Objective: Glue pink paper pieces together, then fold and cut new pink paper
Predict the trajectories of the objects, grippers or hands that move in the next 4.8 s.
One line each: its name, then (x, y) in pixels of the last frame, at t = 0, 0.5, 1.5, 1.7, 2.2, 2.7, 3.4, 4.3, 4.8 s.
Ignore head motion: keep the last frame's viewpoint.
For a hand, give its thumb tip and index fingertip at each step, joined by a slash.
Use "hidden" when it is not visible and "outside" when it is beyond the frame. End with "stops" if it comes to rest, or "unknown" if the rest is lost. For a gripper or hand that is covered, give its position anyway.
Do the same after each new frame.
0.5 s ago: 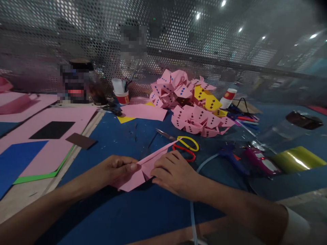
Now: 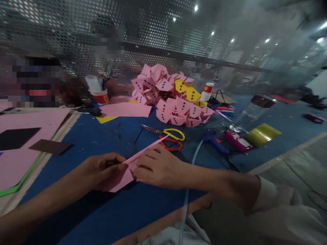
folded pink paper piece: (128, 169) (128, 171) (132, 170) (133, 170) stops
right hand: (137, 177)/(139, 173) (138, 179)/(138, 173) (141, 171)/(143, 173) (143, 171)/(144, 173) (144, 170)/(144, 172) (144, 170)/(144, 171) (142, 171)/(144, 172) (144, 167)/(147, 171) (144, 167)/(146, 171)

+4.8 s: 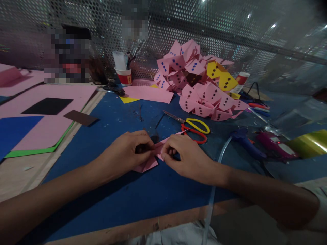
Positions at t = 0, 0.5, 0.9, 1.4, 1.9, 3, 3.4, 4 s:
left hand: (154, 150)/(154, 154) (154, 150)/(154, 154) (153, 150)/(153, 154) (150, 150)/(151, 155) (148, 159)/(152, 159) (147, 158)/(148, 163) (144, 157)/(149, 162) (143, 157)/(147, 163)
right hand: (165, 153)/(167, 157) (165, 153)/(166, 157) (165, 154)/(166, 157) (165, 154)/(166, 157) (165, 154)/(166, 157) (164, 153)/(167, 157) (167, 152)/(157, 157) (168, 155)/(156, 156)

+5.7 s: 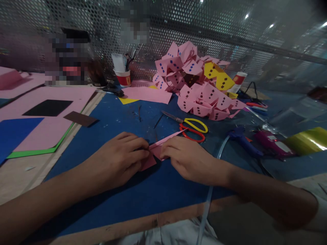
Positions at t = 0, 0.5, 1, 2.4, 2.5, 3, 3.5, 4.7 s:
left hand: (142, 156)/(147, 161) (141, 157)/(148, 161) (140, 155)/(148, 160) (140, 154)/(148, 159) (140, 155)/(148, 160) (138, 153)/(148, 158) (141, 154)/(148, 158) (149, 162)/(146, 164)
right hand: (173, 155)/(161, 160) (171, 155)/(156, 158) (170, 156)/(158, 160) (168, 156)/(157, 159) (169, 156)/(157, 159) (168, 155)/(157, 158) (172, 156)/(162, 161) (167, 149)/(166, 149)

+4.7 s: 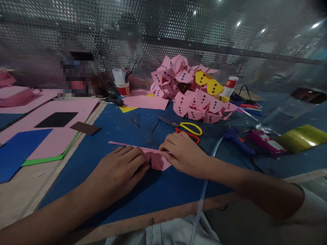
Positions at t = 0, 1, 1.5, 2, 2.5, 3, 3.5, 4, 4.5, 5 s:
folded pink paper piece: (153, 158) (151, 157) (152, 157) (151, 157) (151, 157) (150, 157) (149, 157) (149, 156) (147, 155) (146, 155)
left hand: (146, 164)/(144, 167) (143, 161)/(142, 166) (142, 160)/(141, 164) (142, 159)/(141, 163) (141, 160)/(139, 164) (140, 159)/(137, 165) (139, 159)/(137, 165) (139, 159)/(137, 165) (139, 159)/(138, 164) (139, 159)/(140, 162)
right hand: (163, 152)/(163, 152) (154, 151)/(150, 153) (152, 153)/(150, 155) (152, 155)/(148, 156) (151, 155)/(148, 155) (150, 155)/(149, 155) (152, 154)/(149, 154) (150, 156)/(149, 154) stops

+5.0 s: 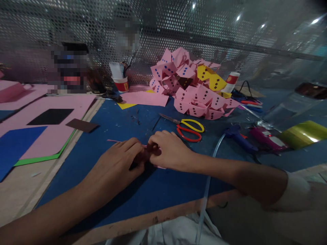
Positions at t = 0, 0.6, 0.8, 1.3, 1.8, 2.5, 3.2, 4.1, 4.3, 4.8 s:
left hand: (140, 157)/(141, 160) (141, 160)/(147, 163) (139, 160)/(146, 164) (137, 166)/(146, 165) (135, 166)/(146, 164) (137, 167)/(146, 165) (137, 165)/(147, 164) stops

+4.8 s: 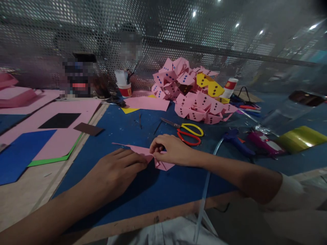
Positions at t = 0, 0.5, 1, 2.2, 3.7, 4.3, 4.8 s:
folded pink paper piece: (149, 154) (149, 155) (149, 156) (149, 156) (154, 158) (152, 157) (145, 164)
left hand: (140, 166)/(148, 167) (140, 166)/(148, 168) (139, 163)/(150, 166) (136, 164)/(148, 167) (138, 152)/(144, 150) (138, 148)/(140, 150) (135, 137)/(134, 138)
right hand: (157, 153)/(152, 154) (156, 154)/(152, 154) (151, 158)/(152, 154) (156, 154)/(152, 154) (161, 154)/(163, 151) (161, 153)/(162, 152) (155, 144)/(149, 138)

